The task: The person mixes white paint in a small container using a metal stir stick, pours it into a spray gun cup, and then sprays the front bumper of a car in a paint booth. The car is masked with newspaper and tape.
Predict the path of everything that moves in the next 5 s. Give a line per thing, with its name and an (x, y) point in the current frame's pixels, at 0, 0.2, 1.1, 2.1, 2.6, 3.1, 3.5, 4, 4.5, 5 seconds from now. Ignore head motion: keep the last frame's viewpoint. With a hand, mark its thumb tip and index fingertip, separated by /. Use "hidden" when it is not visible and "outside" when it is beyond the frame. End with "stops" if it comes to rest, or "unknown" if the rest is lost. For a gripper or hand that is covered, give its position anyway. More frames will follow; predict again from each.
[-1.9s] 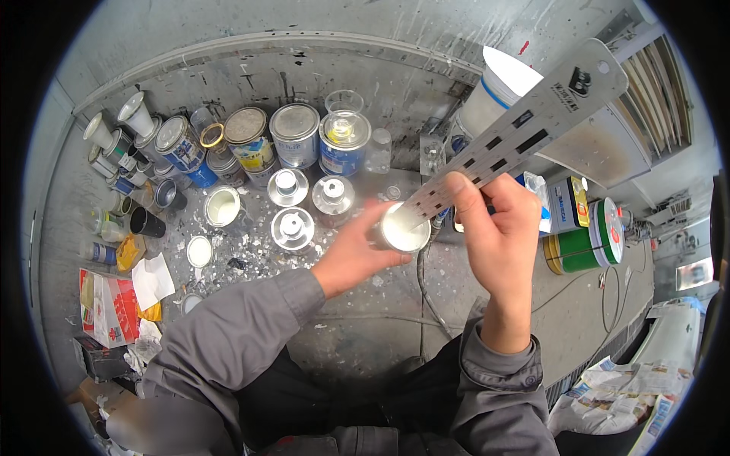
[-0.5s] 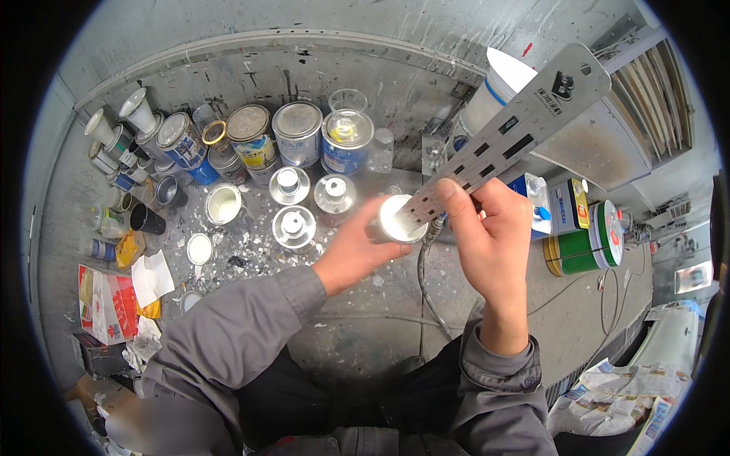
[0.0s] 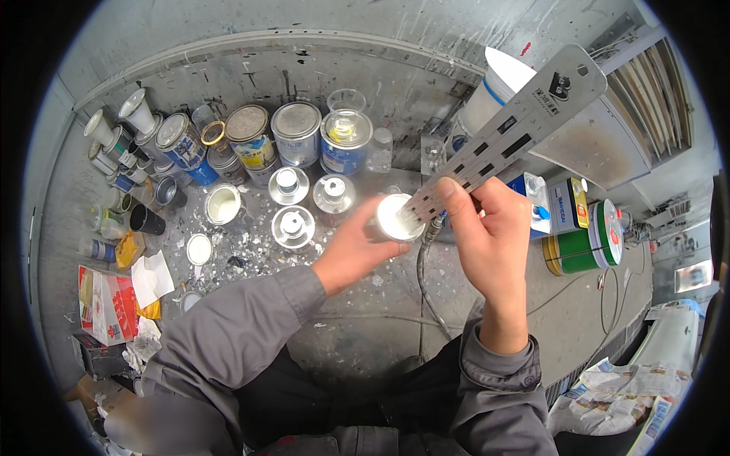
perforated metal stir stick: (502, 139) (519, 140) (519, 151) (505, 137) (517, 137) (520, 137) (513, 137) (511, 137) (504, 138) (569, 189)
right hand: (444, 187)/(454, 199) (456, 177)/(461, 196) (451, 194)/(453, 194) (444, 183)/(450, 190) (455, 177)/(466, 199) (463, 174)/(473, 198) (448, 177)/(460, 201) (448, 181)/(457, 200) (445, 180)/(451, 195) (543, 191)/(536, 183)

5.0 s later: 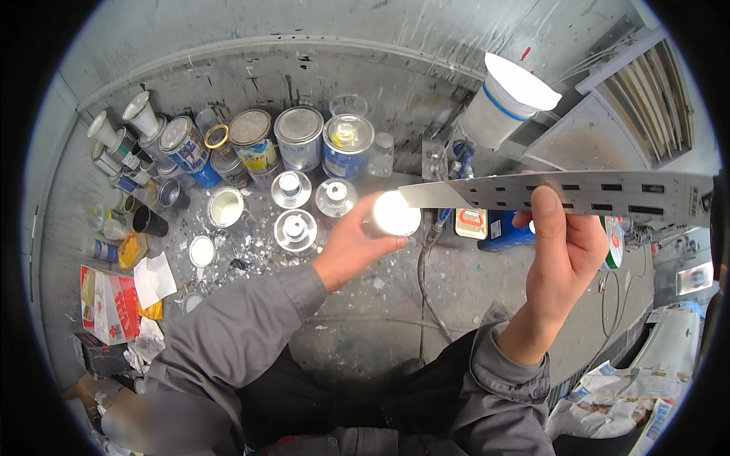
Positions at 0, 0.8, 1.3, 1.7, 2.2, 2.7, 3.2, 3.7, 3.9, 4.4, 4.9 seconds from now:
small plastic mixing cup: (395, 215) (404, 216) (425, 202) (438, 178) (453, 134) (491, 52) (485, 50) (486, 44) (492, 44) (502, 40) (520, 43)
perforated metal stir stick: (565, 194) (591, 209) (617, 193) (645, 164) (648, 135) (661, 128) (658, 137) (648, 136) (645, 135) (638, 129) (634, 122)
left hand: (402, 243)/(389, 195) (412, 244)/(399, 197) (432, 232)/(419, 180) (451, 206)/(430, 160) (475, 161)/(450, 122) (521, 82)/(487, 44) (500, 78)/(475, 37) (490, 69)/(473, 25) (490, 65)/(489, 25) (487, 57)/(506, 21) (496, 46)/(537, 36)
right hand: (538, 196)/(533, 188) (613, 214)/(595, 189) (635, 200)/(614, 179) (664, 172)/(642, 151) (665, 145)/(647, 126) (660, 122)/(646, 120) (650, 119)/(635, 128) (637, 117)/(623, 125) (635, 117)/(618, 126) (625, 108)/(609, 120) (618, 106)/(607, 110)

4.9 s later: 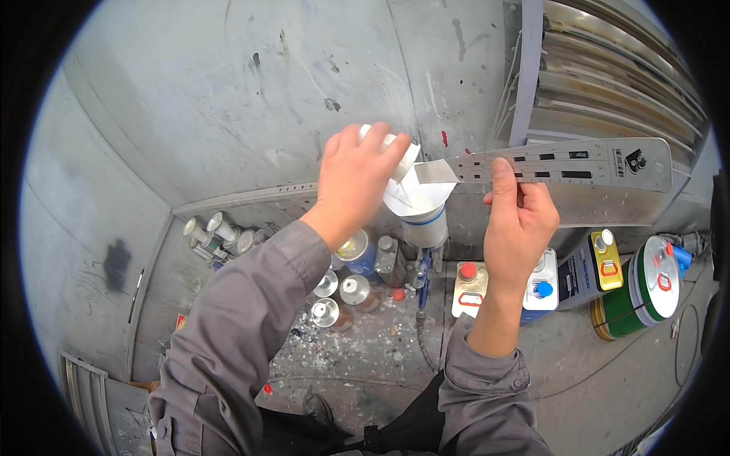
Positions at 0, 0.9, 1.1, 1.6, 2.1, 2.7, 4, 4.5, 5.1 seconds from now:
small plastic mixing cup: (395, 154) (408, 137) (409, 142) (401, 165) (401, 164) (379, 176) (311, 316) (308, 315) (320, 350)
perforated metal stir stick: (545, 164) (547, 164) (546, 163) (532, 153) (523, 157) (487, 227) (302, 359) (297, 353) (325, 347)
white paper cone strainer: (417, 194) (417, 194) (417, 194) (417, 194) (417, 194) (417, 194) (441, 172) (365, 193) hidden
left hand: (379, 168)/(404, 138) (391, 149)/(425, 128) (393, 153)/(422, 135) (389, 177)/(413, 150) (397, 185)/(395, 144) (392, 202)/(373, 160) (331, 335)/(323, 302) (318, 332)/(324, 303) (330, 362)/(327, 342)
right hand: (497, 164)/(494, 175) (497, 167)/(495, 171) (497, 165)/(496, 168) (481, 171)/(482, 178) (466, 177)/(469, 173) (413, 213)/(410, 189) (473, 159)/(485, 155) (280, 348)/(261, 321) (316, 347)/(313, 340)

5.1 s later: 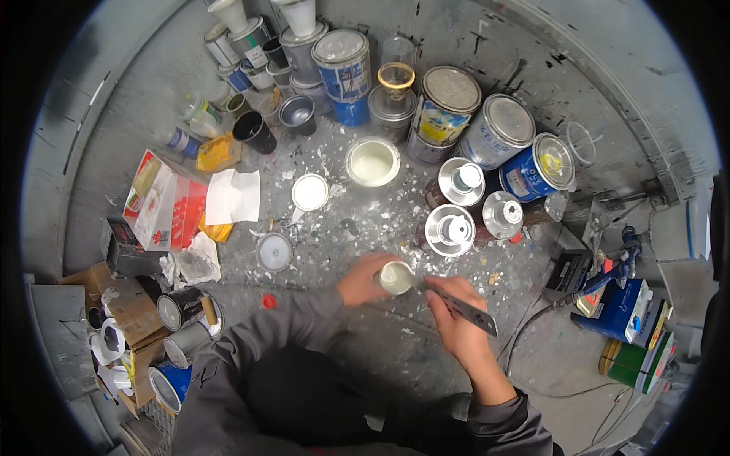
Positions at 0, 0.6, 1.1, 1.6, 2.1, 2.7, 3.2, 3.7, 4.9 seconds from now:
perforated metal stir stick: (454, 303) (441, 299) (444, 310) (444, 312) (448, 308) (455, 320) (454, 323) (455, 322) (456, 336)
open gray can of white paint: (373, 165) (373, 165) (383, 159) (385, 162) (360, 229) (371, 252) (375, 255) (376, 253) (367, 251)
left hand: (393, 294)/(399, 261) (344, 197)/(345, 188) (359, 163)/(352, 167) (361, 161)/(353, 165) (340, 250)/(315, 208) (354, 280)/(324, 235) (359, 287)/(329, 240) (361, 289)/(332, 241) (351, 273)/(324, 233)
right hand: (433, 296)/(431, 281) (417, 286)/(416, 271) (421, 297)/(421, 281) (420, 297)/(420, 282) (425, 298)/(425, 285) (430, 305)/(429, 291) (430, 307)/(431, 292) (430, 307)/(433, 292) (432, 316)/(434, 300)

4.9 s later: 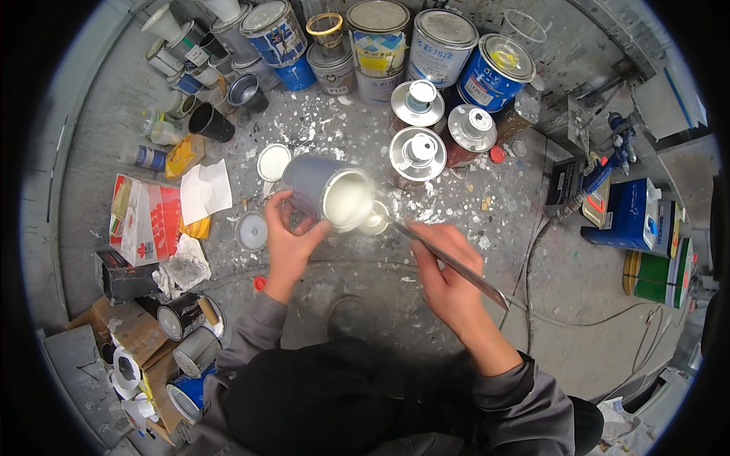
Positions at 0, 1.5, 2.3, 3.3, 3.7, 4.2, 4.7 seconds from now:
small plastic mixing cup: (375, 219) (375, 219) (375, 219) (373, 218) (399, 240) (573, 282) (606, 284)
perforated metal stir stick: (449, 262) (427, 338) (439, 290) (435, 235) (473, 195) (586, 100) (600, 109)
open gray can of white paint: (328, 192) (333, 191) (335, 199) (315, 119) stops
blue rectangular thinner can: (623, 217) (623, 217) (623, 217) (623, 217) (623, 217) (620, 212) (601, 213)
left hand: (326, 226)/(290, 193) (336, 220)/(303, 194) (327, 223)/(299, 192) (363, 232)/(369, 207) (381, 265)/(401, 227) (489, 309)/(529, 257) (549, 312)/(563, 252)
right hand: (416, 245)/(412, 224) (411, 323)/(393, 289) (410, 262)/(402, 242) (405, 231)/(401, 217) (451, 210)/(446, 209) (672, 209)/(677, 202) (630, 225)/(647, 221)

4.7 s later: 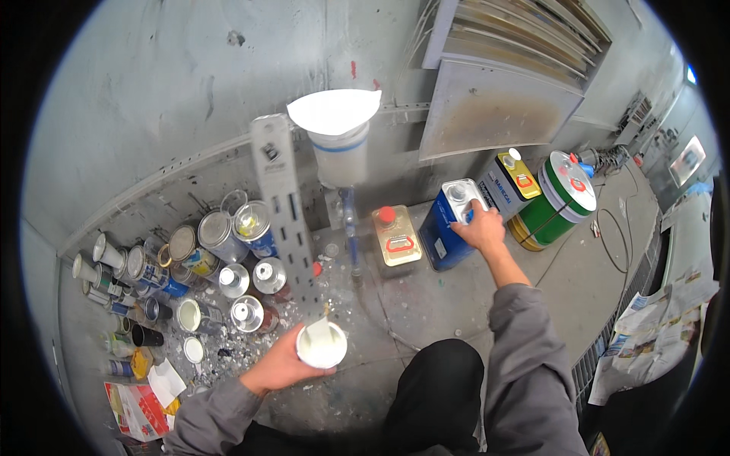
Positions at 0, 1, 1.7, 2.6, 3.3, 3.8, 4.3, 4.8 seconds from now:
small plastic mixing cup: (321, 345) (355, 335) (355, 332) (355, 333) (357, 332) (338, 326) (325, 335) (316, 329)
perforated metal stir stick: (291, 222) (384, 210) (396, 217) (395, 218) (390, 215) (345, 202) (330, 204) (330, 217)
blue rectangular thinner can: (454, 225) (485, 337) (472, 342) (465, 345) (471, 347) (488, 283) (443, 211) (402, 213)
left hand: (335, 372)/(332, 328) (369, 361)/(364, 314) (363, 353)/(355, 308) (366, 352)/(356, 308) (370, 353)/(362, 310) (354, 345)/(344, 300) (342, 355)/(329, 311) (332, 347)/(326, 308)
right hand: (453, 227)/(473, 205) (435, 378)/(438, 337) (411, 362)/(421, 332) (409, 364)/(420, 332) (425, 375)/(429, 333) (494, 256)/(499, 230) (441, 213)/(460, 193) (300, 278)/(293, 249)

